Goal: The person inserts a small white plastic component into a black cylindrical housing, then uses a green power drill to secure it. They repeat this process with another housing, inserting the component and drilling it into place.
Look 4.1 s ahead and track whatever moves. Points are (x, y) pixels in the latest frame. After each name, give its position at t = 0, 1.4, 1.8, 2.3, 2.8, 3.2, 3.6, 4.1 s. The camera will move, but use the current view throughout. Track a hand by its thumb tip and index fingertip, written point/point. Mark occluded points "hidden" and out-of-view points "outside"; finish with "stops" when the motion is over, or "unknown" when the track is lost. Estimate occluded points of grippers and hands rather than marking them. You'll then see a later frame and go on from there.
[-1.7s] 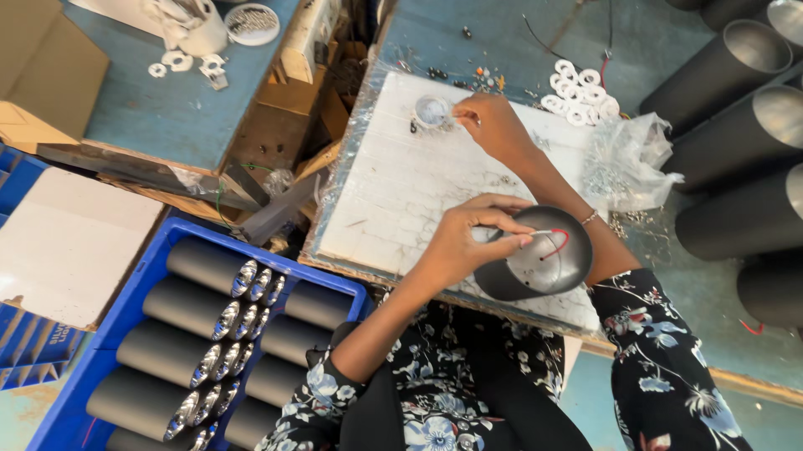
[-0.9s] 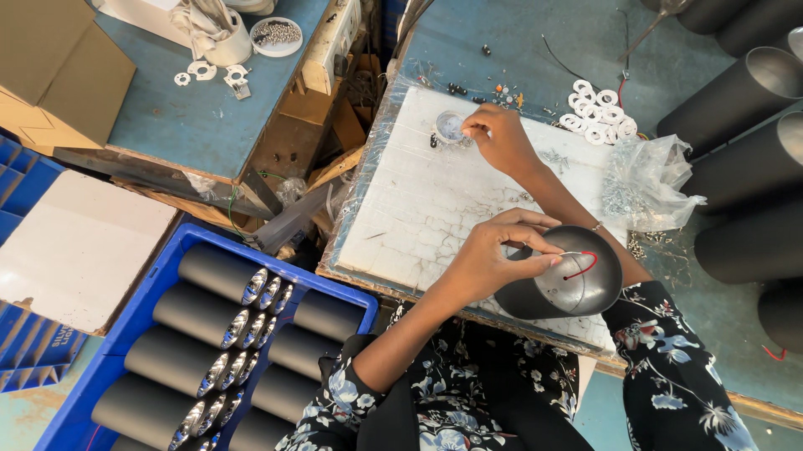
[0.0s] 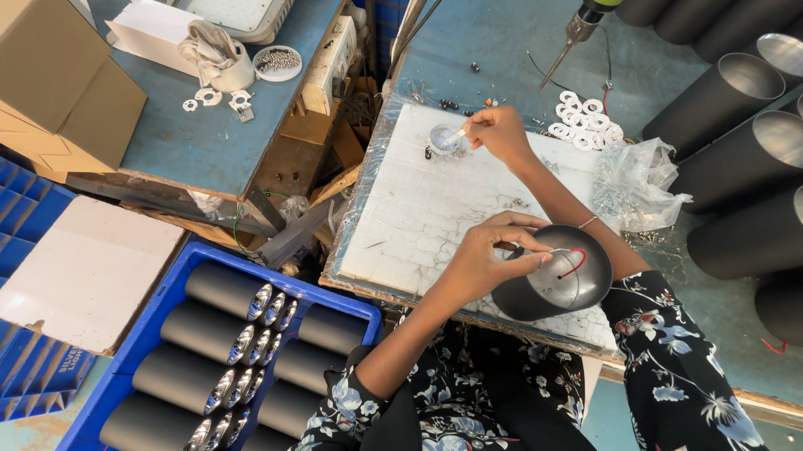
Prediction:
small white paste applicator stick: (457, 135) (451, 142) (452, 144) (454, 145) (450, 148) (452, 145) (456, 146) (481, 151)
right hand: (467, 126)/(465, 127) (457, 139)/(453, 137) (462, 136)/(458, 140) (465, 138)/(462, 140) (462, 142)/(459, 145) (466, 142)/(461, 143) (473, 146)/(468, 147) (491, 150)/(489, 149)

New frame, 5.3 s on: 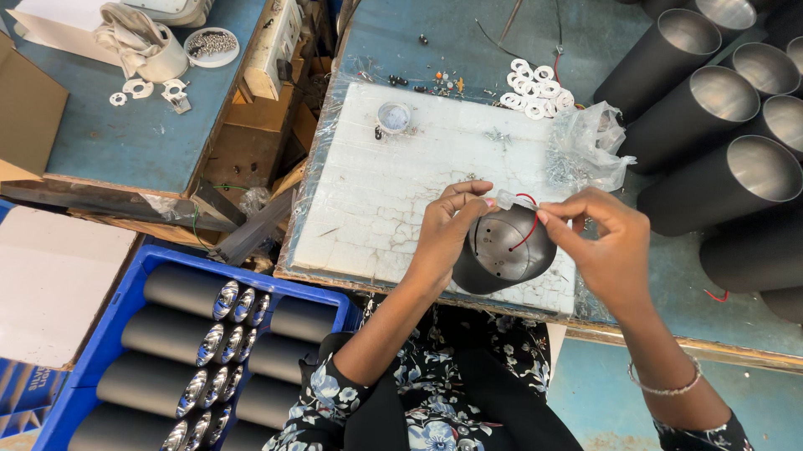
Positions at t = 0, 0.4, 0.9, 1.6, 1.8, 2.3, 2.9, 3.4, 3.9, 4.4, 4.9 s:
LED chip with red and black wires: (506, 199) (504, 196) (502, 197) (506, 207) (505, 207) (506, 208) (508, 208) (504, 205) (515, 205) (517, 211) (514, 223)
small white paste applicator stick: (524, 204) (516, 210) (516, 209) (524, 212) (532, 211) (521, 218) (525, 210) (522, 212) (449, 148) (411, 115) (421, 115)
left hand: (490, 205)/(497, 215) (487, 207)/(497, 212) (490, 210)/(493, 214) (489, 214)/(495, 219) (489, 215)/(495, 222) (490, 215)/(495, 223) (489, 217)/(496, 223) (483, 211)/(497, 218) (499, 217)/(502, 219) (503, 225)/(504, 218) (496, 231)/(500, 221)
right hand: (542, 217)/(545, 207) (529, 238)/(529, 227) (523, 236)/(528, 228) (542, 244)/(542, 235) (555, 239)/(558, 228) (545, 246)/(545, 234) (546, 231)/(548, 226) (546, 248)/(546, 237) (536, 153)/(543, 148) (419, 117)/(419, 114) (550, 229)/(535, 213)

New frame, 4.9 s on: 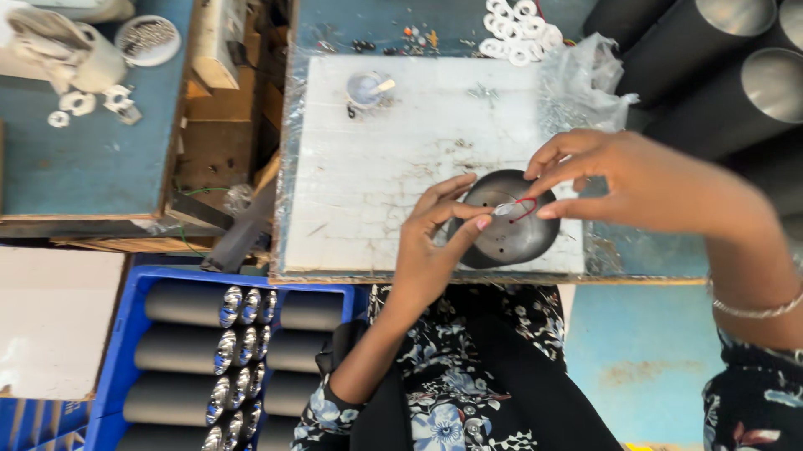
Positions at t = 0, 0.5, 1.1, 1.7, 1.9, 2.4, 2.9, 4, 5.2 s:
LED chip with red and black wires: (504, 209) (499, 209) (486, 211) (519, 217) (519, 223) (518, 229) (492, 218) (478, 235) (477, 237)
left hand: (485, 222)/(489, 208) (485, 223)/(487, 208) (458, 225)/(447, 219) (493, 226)/(490, 222) (492, 231)/(491, 229) (493, 242)/(490, 241) (453, 234)/(457, 223) (445, 244)/(446, 236) (458, 231)/(458, 219)
right hand: (545, 215)/(527, 196) (520, 211)/(518, 199) (508, 220)/(511, 216) (528, 231)/(529, 224) (536, 234)/(540, 229) (531, 228)/(533, 220) (507, 232)/(506, 223) (498, 239)/(494, 227) (497, 237)/(496, 235)

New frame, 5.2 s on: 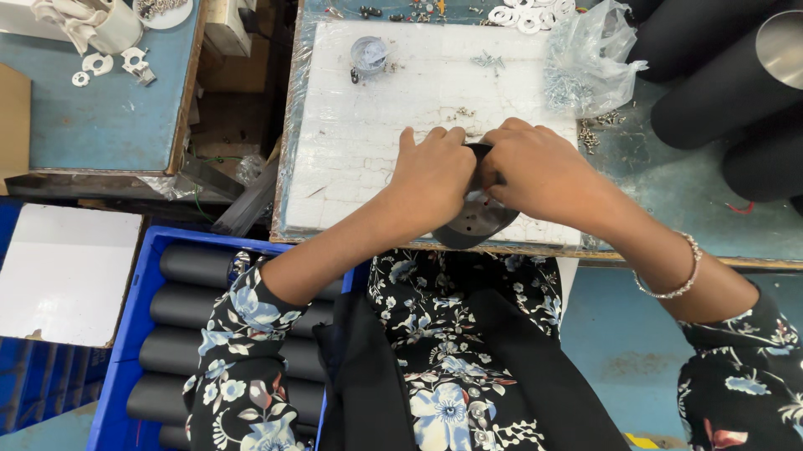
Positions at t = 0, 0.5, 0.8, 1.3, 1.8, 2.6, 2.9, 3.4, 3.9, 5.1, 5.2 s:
LED chip with red and black wires: (476, 197) (480, 202) (477, 197) (485, 206) hidden hidden (477, 216) (477, 216) (476, 215) hidden hidden
left hand: (457, 190)/(457, 178) (476, 212)/(463, 205) (474, 204)/(460, 204) (478, 216)/(468, 201) (472, 208)/(472, 188) (479, 200)/(481, 190) (467, 205)/(466, 195) (469, 213)/(471, 194) (468, 213)/(468, 190) (469, 204)/(467, 190) (470, 204)/(467, 193)
right hand: (496, 196)/(495, 194) (494, 202)/(503, 199) (494, 203)/(503, 199) (499, 203)/(497, 194) (525, 224)/(504, 208) (511, 254)/(511, 229) (503, 262)/(498, 223) (501, 261)/(497, 227) (495, 264)/(497, 230) (479, 266)/(495, 226) (479, 266)/(492, 226)

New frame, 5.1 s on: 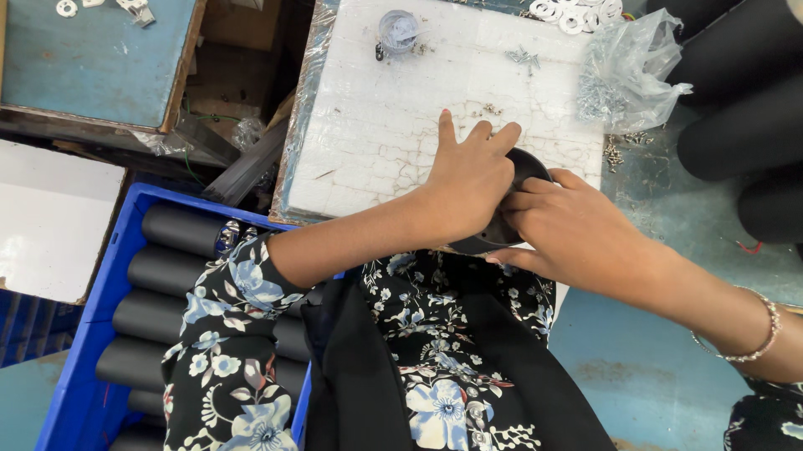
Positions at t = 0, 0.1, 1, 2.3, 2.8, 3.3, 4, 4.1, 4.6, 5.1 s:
white plastic ring holder: hidden hidden hidden hidden hidden hidden (546, 158) (545, 158) (494, 201) (485, 208)
left hand: (485, 199)/(485, 185) (487, 200)/(485, 188) (493, 213)/(482, 193) (460, 238)/(460, 120) (482, 263)/(461, 163) (481, 261)/(463, 163) (488, 264)/(464, 166) (486, 262)/(463, 166) (487, 265)/(466, 168) (491, 265)/(469, 169)
right hand: (494, 265)/(513, 226) (495, 265)/(510, 225) (493, 268)/(508, 229) (542, 234)/(530, 189) (553, 25)/(555, 6) outside/(555, 6) (547, 178)/(554, 146) (542, 178)/(551, 147) (513, 221)/(503, 187) (500, 215)/(504, 187)

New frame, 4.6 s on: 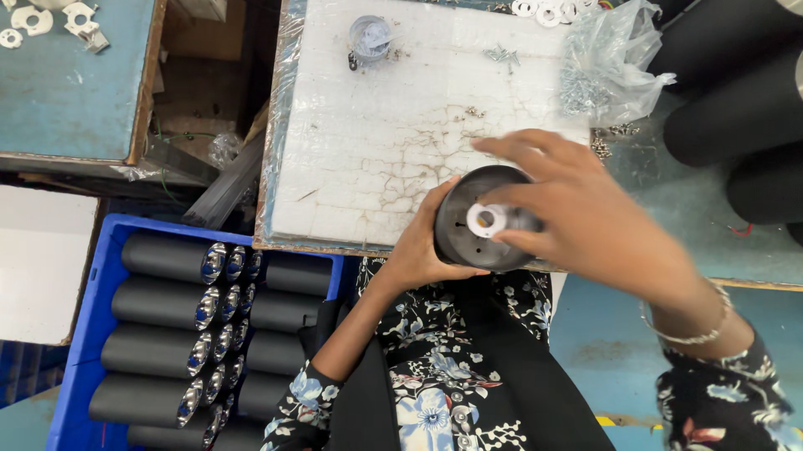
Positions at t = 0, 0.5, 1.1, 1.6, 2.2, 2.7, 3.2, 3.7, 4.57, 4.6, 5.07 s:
black cylindrical housing: (489, 219) (488, 221) (500, 242) (506, 256) (506, 254) (509, 253) (513, 242) (521, 236) (529, 231) stops
LED chip with red and black wires: (477, 224) (480, 226) (478, 241) hidden hidden hidden hidden hidden hidden hidden hidden
white plastic ring holder: (486, 219) (477, 226) (478, 241) hidden hidden hidden hidden hidden hidden hidden hidden
left hand: (481, 276)/(454, 178) (484, 277)/(458, 179) (492, 272)/(509, 235) (482, 244)/(479, 238) (477, 236)/(475, 235) (493, 231)/(488, 230) (491, 237)/(490, 223) (501, 229)/(504, 208) (501, 232)/(504, 220) stops
right hand: (506, 240)/(494, 205) (493, 234)/(495, 203) (490, 284)/(490, 234) (495, 288)/(494, 243) (501, 286)/(504, 241) (501, 285)/(501, 248) (505, 277)/(500, 213) (487, 111)/(485, 95) (520, 25)/(515, 12) (525, 14)/outside outside

